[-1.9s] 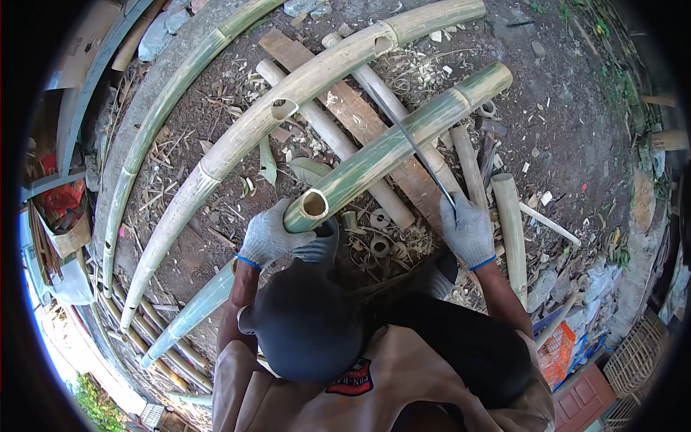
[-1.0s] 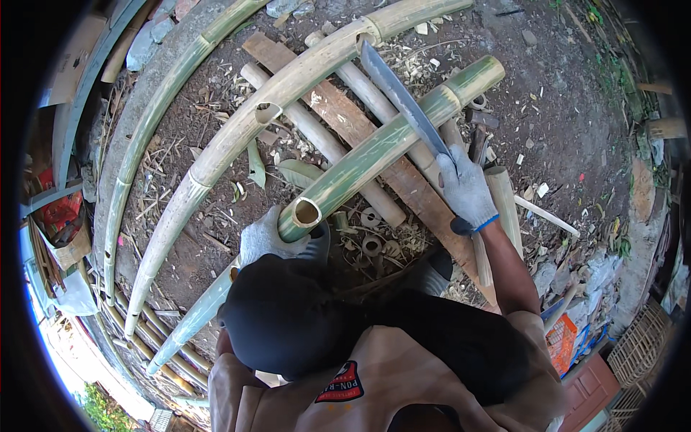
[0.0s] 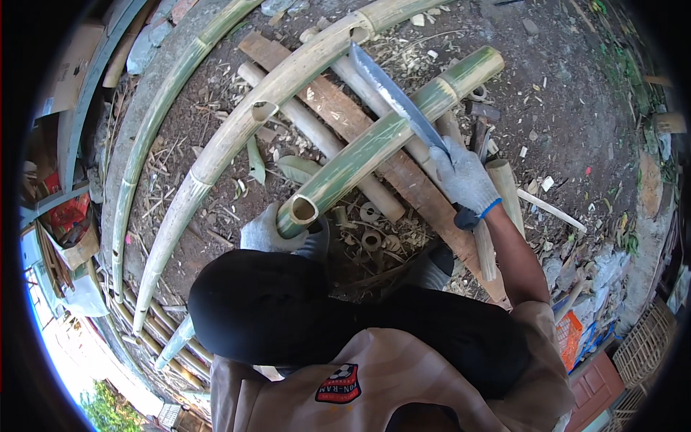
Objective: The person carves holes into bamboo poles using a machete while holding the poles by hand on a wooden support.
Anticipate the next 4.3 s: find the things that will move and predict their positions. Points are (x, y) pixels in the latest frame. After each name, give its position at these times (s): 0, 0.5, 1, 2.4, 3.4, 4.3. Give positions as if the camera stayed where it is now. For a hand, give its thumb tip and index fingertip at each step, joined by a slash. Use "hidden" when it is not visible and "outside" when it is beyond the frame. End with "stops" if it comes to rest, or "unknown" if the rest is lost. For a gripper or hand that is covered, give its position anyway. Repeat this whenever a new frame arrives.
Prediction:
machete: (410, 112) (405, 108) (417, 108) (418, 104) (512, 70) (369, 146)
right hand: (434, 148)/(436, 148) (436, 148)/(443, 145) (440, 151)/(446, 156) (441, 149)/(451, 146) (470, 115)/(466, 122) (407, 191)/(429, 179)

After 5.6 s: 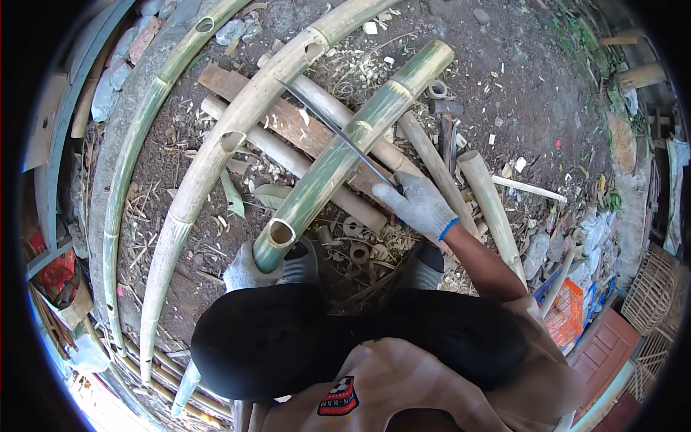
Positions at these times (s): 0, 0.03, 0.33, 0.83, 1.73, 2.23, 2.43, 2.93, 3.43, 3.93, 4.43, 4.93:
machete: (351, 144) (347, 140) (280, 212) (348, 147) (315, 164) (341, 147) (289, 181) (343, 144) (285, 193) (346, 144) (291, 174) (348, 146)
green bamboo pole with holes: (301, 207) (301, 206) (312, 187) (301, 208) (299, 207) (300, 209) (294, 212) (300, 206) (285, 218) (301, 206) (294, 208) (301, 203)
right hand: (378, 181)/(394, 188) (378, 182)/(397, 185) (358, 230)/(377, 198) (384, 184)/(403, 185) (363, 216)/(382, 200) (378, 184)/(393, 175) (367, 205)/(380, 185) (382, 182)/(398, 179) (370, 208)/(378, 191) (383, 179)/(394, 184) (369, 211)/(376, 191) (382, 183)/(398, 184)

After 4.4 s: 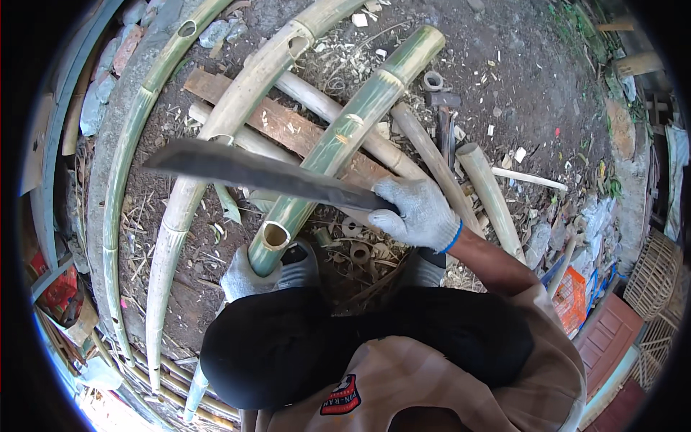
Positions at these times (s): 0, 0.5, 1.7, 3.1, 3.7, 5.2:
machete: (286, 179) (342, 146) (365, 127) (317, 161) (332, 154) (338, 140)
right hand: (368, 213)/(373, 192) (379, 183)/(396, 182) (390, 164)/(392, 175) (371, 202)/(383, 182) (376, 186)/(393, 178) (374, 177)/(390, 174)

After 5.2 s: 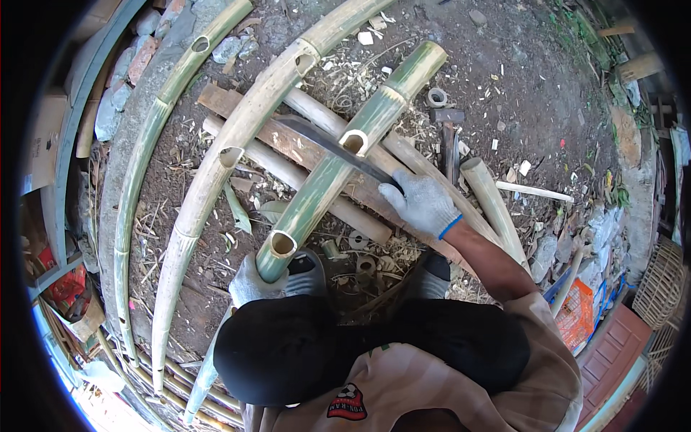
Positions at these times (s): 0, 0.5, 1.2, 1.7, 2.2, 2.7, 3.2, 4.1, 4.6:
machete: (345, 154) (357, 147) (372, 126) (372, 110) (385, 95) (313, 200) (339, 150) (382, 105) (306, 185)
right hand: (379, 191)/(396, 188) (393, 178)/(397, 191) (397, 159)/(404, 156) (396, 149)/(401, 158) (405, 136)/(401, 150) (376, 209)/(375, 199) (386, 185)/(389, 170) (402, 142)/(398, 146) (382, 205)/(376, 186)

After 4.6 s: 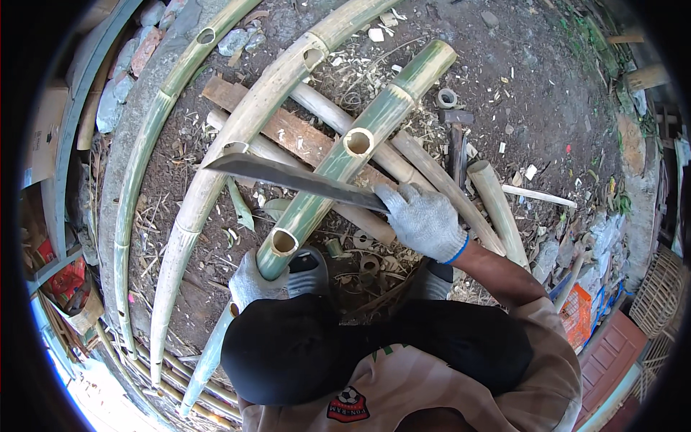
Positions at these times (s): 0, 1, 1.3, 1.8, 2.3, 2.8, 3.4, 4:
machete: (313, 184) (335, 150) (346, 140) (329, 149) (321, 146) (318, 148) (327, 142) (338, 144)
right hand: (389, 206)/(385, 187) (385, 187)/(385, 170) (391, 184)/(390, 168) (383, 185)/(383, 171) (383, 187)/(384, 174) (380, 191)/(383, 175) (380, 187)/(383, 171) (384, 179)/(386, 161)

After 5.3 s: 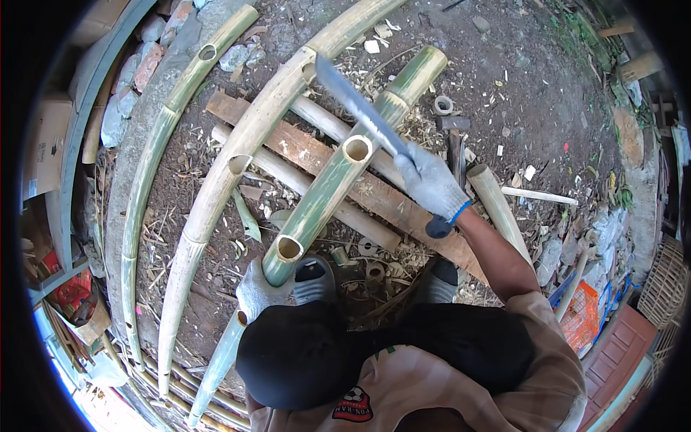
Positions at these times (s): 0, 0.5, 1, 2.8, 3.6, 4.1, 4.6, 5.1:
machete: (374, 121) (361, 120) (359, 133) (329, 141) (332, 168) (363, 145) (366, 142) (344, 162)
right hand: (400, 155)/(403, 156) (386, 158)/(391, 160) (382, 160)/(386, 165) (391, 189)/(389, 169) (391, 198)/(393, 184) (390, 183)/(390, 175) (397, 166)/(404, 168) (386, 200)/(391, 193)

